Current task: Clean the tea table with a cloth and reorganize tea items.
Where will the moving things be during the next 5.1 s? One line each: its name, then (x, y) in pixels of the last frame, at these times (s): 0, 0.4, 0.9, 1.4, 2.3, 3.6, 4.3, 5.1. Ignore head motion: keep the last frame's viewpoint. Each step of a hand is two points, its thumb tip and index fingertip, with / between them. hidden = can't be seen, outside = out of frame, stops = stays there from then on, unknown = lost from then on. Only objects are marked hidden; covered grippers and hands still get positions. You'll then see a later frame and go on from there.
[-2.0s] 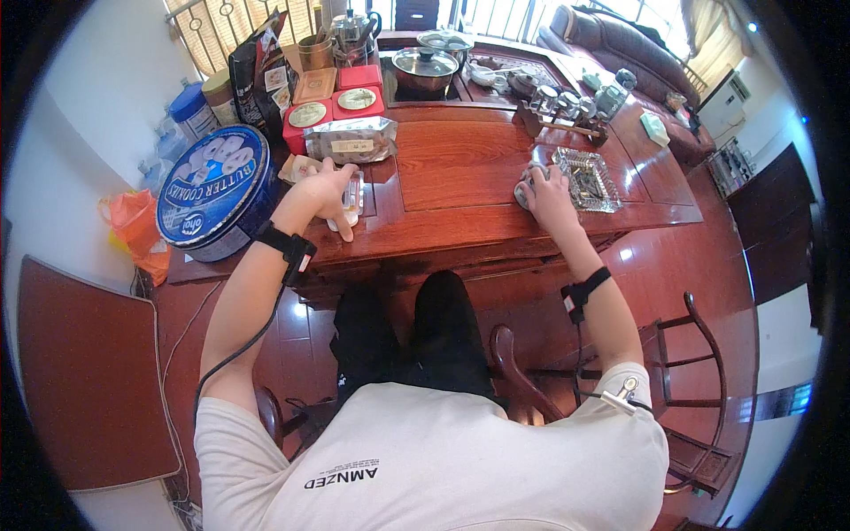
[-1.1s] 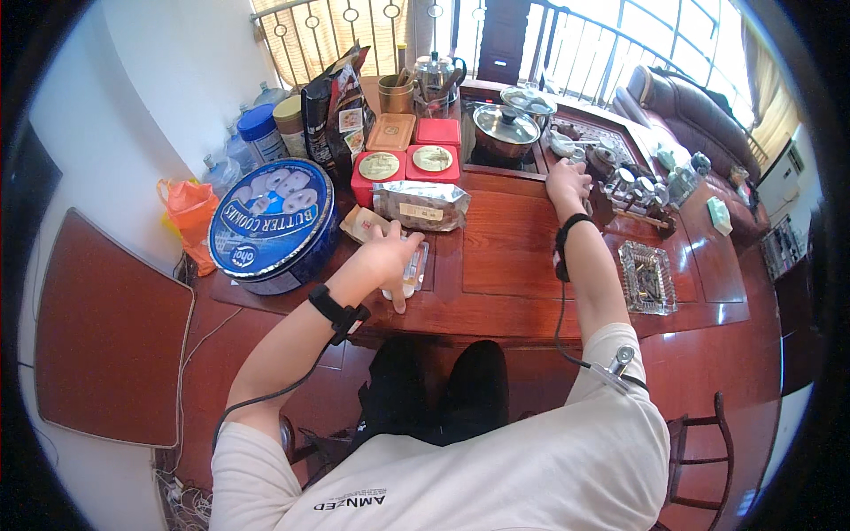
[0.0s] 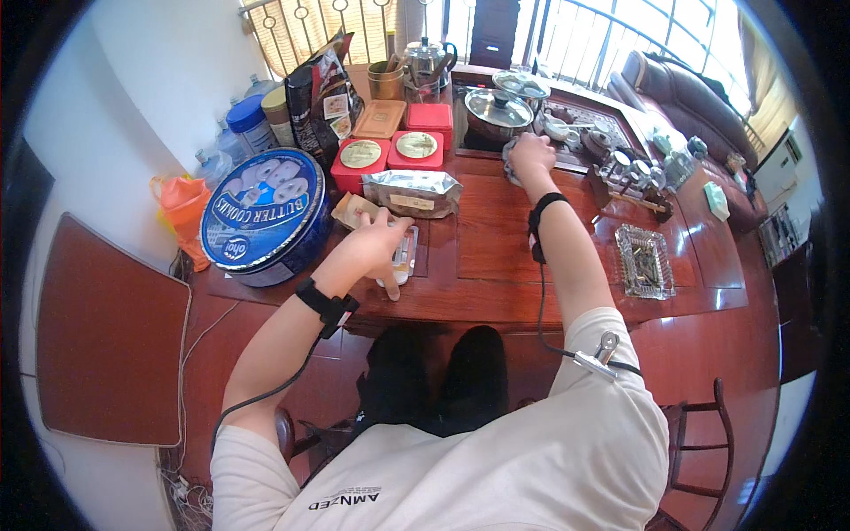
grey cloth: (515, 159) (573, 169) (566, 178) (569, 234) (444, 274) (588, 208) (480, 241) (456, 227)
left hand: (388, 300)/(407, 220) (386, 299)/(409, 220) (383, 298)/(406, 220) (384, 291)/(406, 211) (393, 290)/(412, 209) (393, 292)/(412, 212) (387, 294)/(398, 208) (395, 302)/(422, 236)
right hand: (519, 146)/(527, 143) (578, 158)/(582, 157) (569, 175)/(573, 166) (566, 229)/(576, 211) (452, 288)/(441, 261) (594, 207)/(596, 196) (481, 243)/(485, 220) (460, 227)/(464, 212)

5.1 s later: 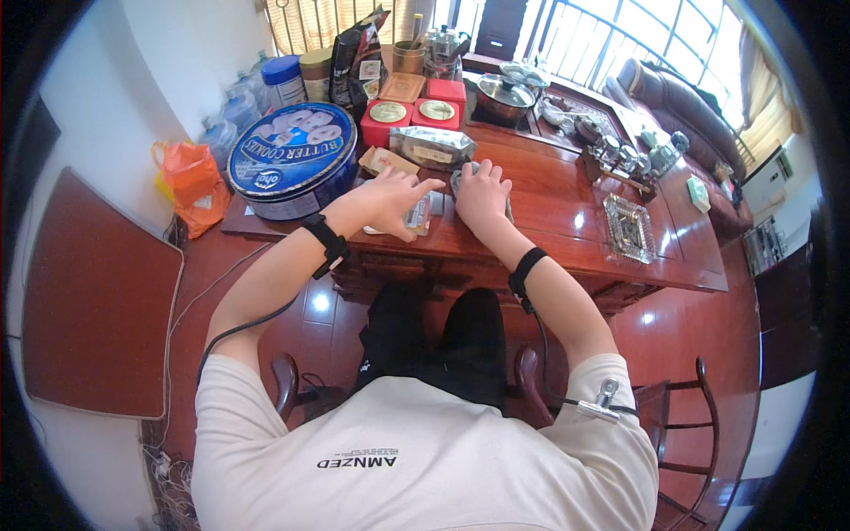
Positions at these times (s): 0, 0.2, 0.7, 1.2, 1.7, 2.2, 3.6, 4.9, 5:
grey cloth: (465, 186) (466, 184) (452, 182) (438, 192) (420, 232) (459, 236) (439, 240) (575, 240) (574, 239)
white case and clear plastic pack: (414, 214) (387, 206) (384, 205) (378, 211) (376, 217) hidden (376, 216) (411, 197) (398, 201)
left hand: (411, 243)/(437, 186) (395, 223)/(415, 165) (392, 241)/(403, 178) (386, 246)/(393, 185) (382, 248)/(392, 188) unknown
right hand: (468, 185)/(472, 173) (468, 184)/(472, 173) (452, 178)/(456, 171) (411, 180)/(416, 169) (408, 235)/(411, 225) (467, 244)/(466, 225) (446, 247)/(444, 230) (574, 242)/(584, 226) (573, 243)/(583, 227)

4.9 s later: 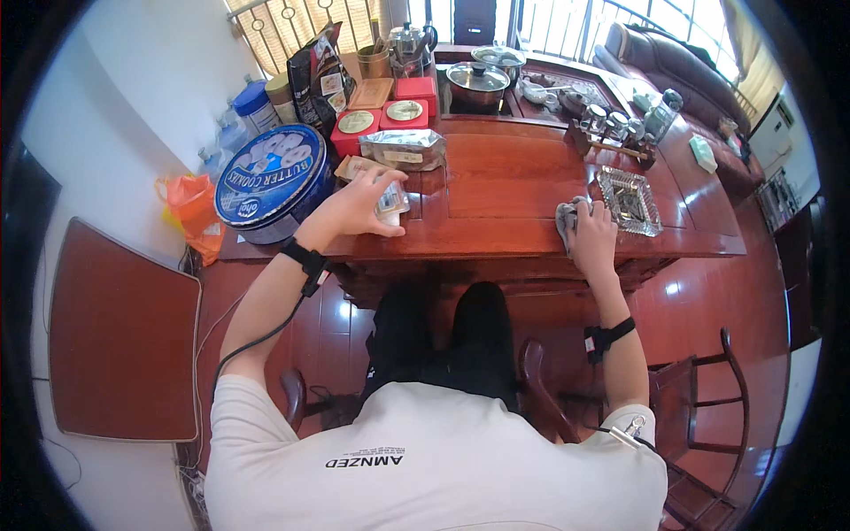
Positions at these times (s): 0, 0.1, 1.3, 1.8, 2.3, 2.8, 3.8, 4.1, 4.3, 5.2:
grey cloth: (571, 222) (570, 221) (510, 194) (513, 202) (430, 204) (430, 206) (433, 209) (432, 211) (434, 209) (537, 216)
square glass ashtray: (627, 200) (627, 200) (627, 200) (627, 198) (625, 198) (543, 171) (542, 135) stops
white case and clear plastic pack: (390, 202) (378, 208) (349, 217) stops
left hand: (397, 232)/(404, 176) (385, 241)/(391, 184) (517, 248)/(528, 174) (521, 231)/(532, 209) (441, 232)/(444, 206) (445, 232)/(447, 204) (454, 238)/(451, 206) (451, 237)/(449, 204) (455, 235)/(453, 204) (569, 243)/(566, 213)
right hand: (570, 224)/(579, 206) (570, 225)/(578, 207) (499, 201)/(521, 150) (610, 214)/(648, 192) (603, 216)/(636, 201) (523, 201)/(564, 163) (494, 147)/(531, 107) (431, 169)/(430, 117) (429, 154)/(426, 118) (613, 224)/(624, 205)

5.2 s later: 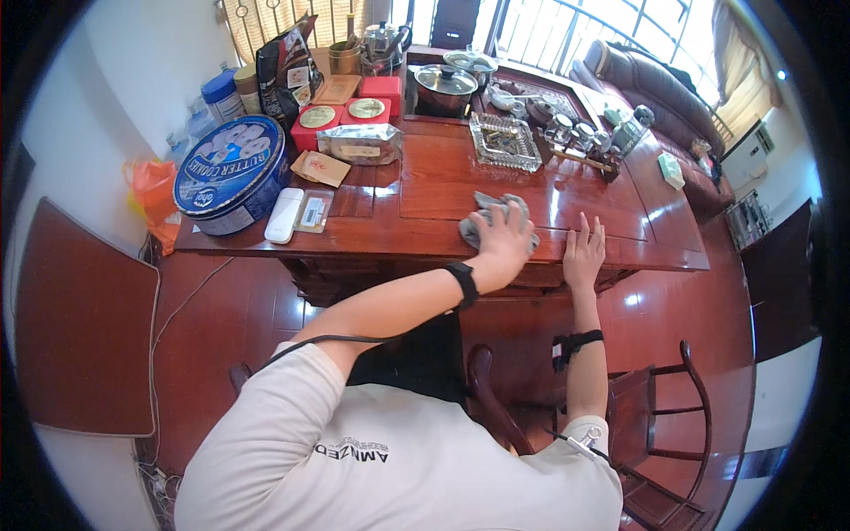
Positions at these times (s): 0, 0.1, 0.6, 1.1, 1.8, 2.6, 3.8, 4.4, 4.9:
grey cloth: (494, 222) (508, 231) (449, 210) (427, 212) (444, 214) stops
white case and clear plastic pack: (297, 214) (297, 214) (297, 214) (307, 204) (293, 200) (294, 206) (215, 155) (210, 163) (210, 163)
left hand: (525, 251)/(524, 220) (540, 266)/(541, 234) (471, 246)/(473, 198) (336, 219)/(303, 206) (300, 208)/(293, 205) (308, 217)/(288, 219) (229, 164)/(207, 169) (338, 160)/(315, 137) (339, 174)/(327, 156)
right hand: (572, 234)/(584, 216) (573, 234)/(585, 217) (562, 227)/(575, 209) (416, 234)/(420, 190) (442, 234)/(448, 193) stops

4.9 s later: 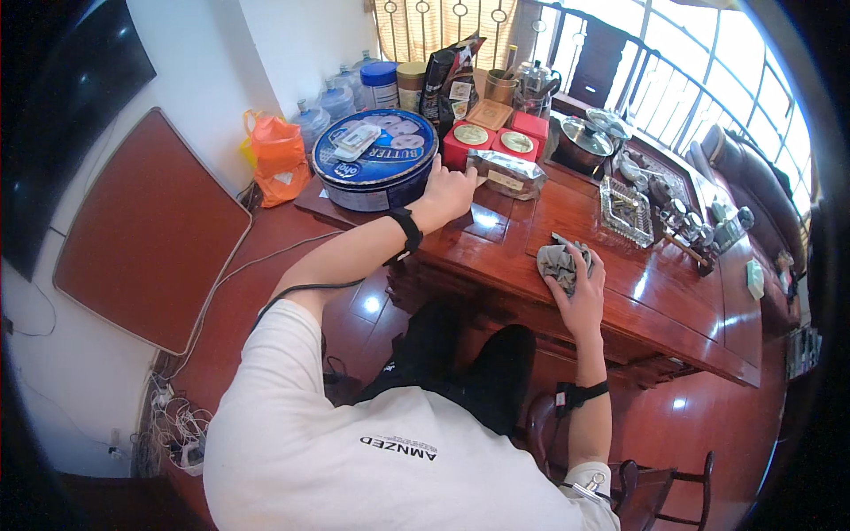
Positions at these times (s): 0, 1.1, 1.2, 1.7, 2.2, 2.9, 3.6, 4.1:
grey cloth: (560, 263) (500, 250) (476, 244) (448, 201) (455, 187) (582, 269) (575, 286) (539, 235)
silver foil tea bag: (506, 174) (506, 174) (506, 174) (506, 174) (506, 174) (506, 174) (514, 185) (455, 234)
brown paper packet: (467, 183) (386, 155) stops
left hand: (473, 194)/(465, 174) (371, 178)/(386, 153) (374, 182)/(387, 158) (381, 194)/(383, 166) (381, 192)/(382, 166) (400, 198)/(386, 156) (502, 197)/(519, 175) (446, 251)/(446, 227)
right hand: (551, 279)/(572, 246) (493, 274)/(501, 247) (469, 269)/(472, 243) (443, 217)/(440, 191) (453, 196)/(451, 173) (580, 284)/(588, 260) (569, 306)/(577, 279) (533, 253)/(536, 226)

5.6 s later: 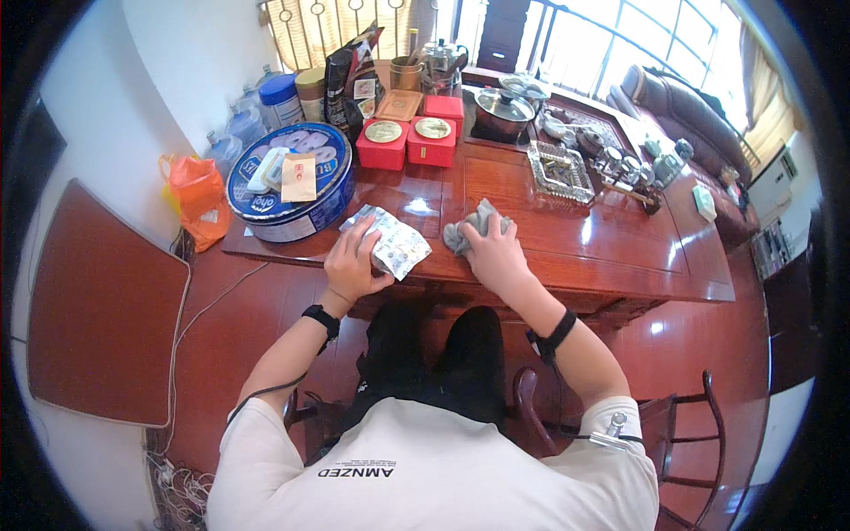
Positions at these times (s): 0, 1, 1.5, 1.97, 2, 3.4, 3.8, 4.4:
grey cloth: (470, 231) (404, 176) (503, 195) (497, 151) (496, 150) (428, 181) (419, 250) (426, 219)
silver foil tea bag: (392, 243) (390, 241) (392, 243) (391, 244) (392, 246) (376, 233) (381, 242) (371, 239)
left hand: (397, 266)/(376, 229) (393, 264)/(375, 228) (397, 266)/(376, 229) (399, 269)/(374, 232) (399, 270)/(375, 233) (374, 238)/(352, 220) stops
right hand: (471, 250)/(463, 225) (405, 187)/(400, 169) (503, 210)/(501, 188) (500, 160)/(496, 142) (500, 157)/(496, 139) (427, 196)/(423, 170) (423, 275)/(406, 245) (417, 245)/(403, 220)

